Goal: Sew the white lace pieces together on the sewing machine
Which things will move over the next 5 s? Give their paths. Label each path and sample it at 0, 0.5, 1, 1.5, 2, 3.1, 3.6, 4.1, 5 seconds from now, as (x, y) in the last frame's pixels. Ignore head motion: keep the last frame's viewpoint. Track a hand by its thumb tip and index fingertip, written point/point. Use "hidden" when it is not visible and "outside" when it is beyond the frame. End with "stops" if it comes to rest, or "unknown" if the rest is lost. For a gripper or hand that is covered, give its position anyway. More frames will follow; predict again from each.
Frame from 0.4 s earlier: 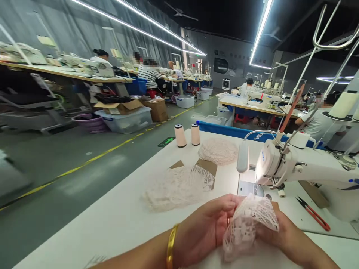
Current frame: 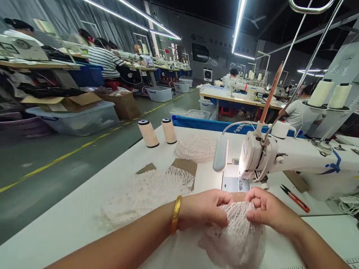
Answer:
white lace piece: (236, 233) (236, 232) (238, 229) (237, 229) (237, 227) hidden hidden (238, 226) (241, 220)
left hand: (233, 233)/(234, 219) (248, 222)/(247, 220) (243, 206)/(254, 210) (243, 205)/(258, 204) (244, 207)/(245, 210) (250, 209)/(241, 210) unknown
right hand: (245, 218)/(246, 207) (243, 217)/(244, 203) (244, 211)/(243, 203) (245, 208)/(242, 203) (245, 206)/(247, 210) unknown

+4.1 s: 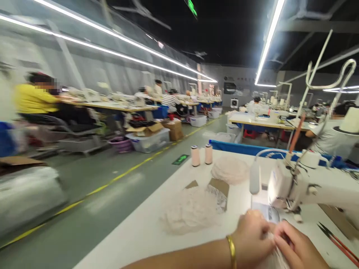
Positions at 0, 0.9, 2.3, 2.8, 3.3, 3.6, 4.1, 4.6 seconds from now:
white lace piece: (273, 256) (277, 258) (273, 231) (274, 217) (274, 225) (275, 230) (274, 222) (272, 215)
left hand: (279, 244)/(268, 246) (271, 228)/(269, 236) (263, 251)/(264, 249) (266, 226)/(267, 227) (277, 236)/(270, 244) (271, 246)/(276, 257) (264, 230)/(273, 242) (272, 222)/(268, 233)
right hand: (270, 237)/(275, 247) (285, 229)/(273, 227) (277, 260)/(279, 254) (285, 217)/(281, 223) (281, 230)/(277, 236) (289, 246)/(285, 257) (290, 238)/(286, 248) (278, 236)/(274, 221)

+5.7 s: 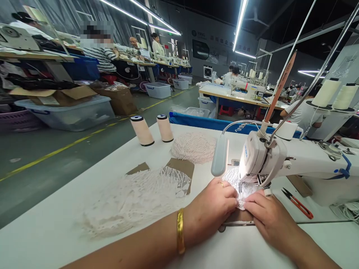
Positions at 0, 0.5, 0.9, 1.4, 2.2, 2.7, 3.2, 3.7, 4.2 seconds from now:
white lace piece: (240, 188) (238, 186) (236, 181) (236, 177) (243, 221) (242, 214) (242, 203) (240, 192) (236, 180)
left hand: (235, 205)/(236, 213) (236, 202)/(240, 208) (236, 194)/(237, 201) (236, 192)/(238, 199) (234, 210)/(229, 219) (236, 206)/(236, 214) (235, 222)/(237, 233) (231, 214)/(233, 223) (237, 195)/(238, 202)
right hand: (255, 211)/(243, 213) (258, 208)/(243, 208) (259, 205)/(242, 198) (259, 203)/(242, 191) (254, 215)/(244, 219) (256, 211)/(246, 215) (255, 214)/(242, 215) (254, 213)/(244, 218) (258, 205)/(241, 197)

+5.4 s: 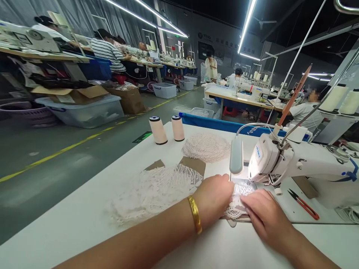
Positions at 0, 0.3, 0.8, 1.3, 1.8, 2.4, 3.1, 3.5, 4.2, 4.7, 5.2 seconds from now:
white lace piece: (237, 203) (236, 207) (242, 213) (243, 219) (243, 220) (244, 221) (246, 219) (246, 216) (246, 206) (245, 200) (246, 190)
left hand: (227, 196)/(224, 199) (231, 199)/(223, 199) (241, 202)/(240, 198) (251, 201)/(238, 208) (251, 202)/(240, 210) (253, 204)/(256, 205) (243, 198)/(245, 205) (247, 202)/(245, 211) (244, 195)/(245, 203) (244, 201)/(243, 204) (238, 190)/(243, 194)
right hand: (251, 209)/(238, 203) (248, 216)/(239, 215) (253, 202)/(251, 200) (255, 201)/(252, 201) (254, 203)/(253, 205) (255, 203)/(256, 210) (254, 197)/(255, 202) (256, 200)/(250, 205) (259, 199)/(249, 197) (258, 199)/(249, 194) (254, 192)/(250, 197)

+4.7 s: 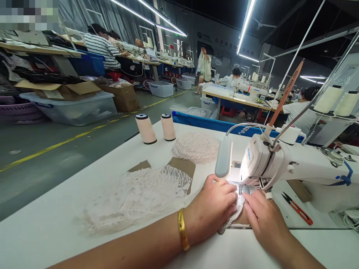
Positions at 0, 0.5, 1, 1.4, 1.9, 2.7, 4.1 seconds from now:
white lace piece: (236, 205) (238, 194) (236, 204) (235, 194) (234, 189) (234, 179) (245, 202)
left hand: (235, 206)/(233, 210) (229, 194)/(234, 199) (236, 207)/(233, 216) (230, 214)/(234, 221) (235, 209)/(240, 216) (235, 197)/(237, 199) (233, 211)/(241, 215)
right hand: (250, 204)/(241, 199) (246, 197)/(242, 202) (246, 209)/(241, 217) (250, 211)/(241, 213) (251, 210)/(241, 210) (246, 210)/(236, 204) (255, 216)/(245, 219)

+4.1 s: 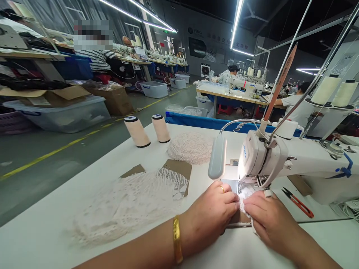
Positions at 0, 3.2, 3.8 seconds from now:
white lace piece: (245, 200) (189, 150) (189, 150)
white lace piece: hidden (163, 199) (211, 248)
left hand: (232, 211)/(241, 214) (150, 221)/(139, 227) (217, 235)/(213, 244)

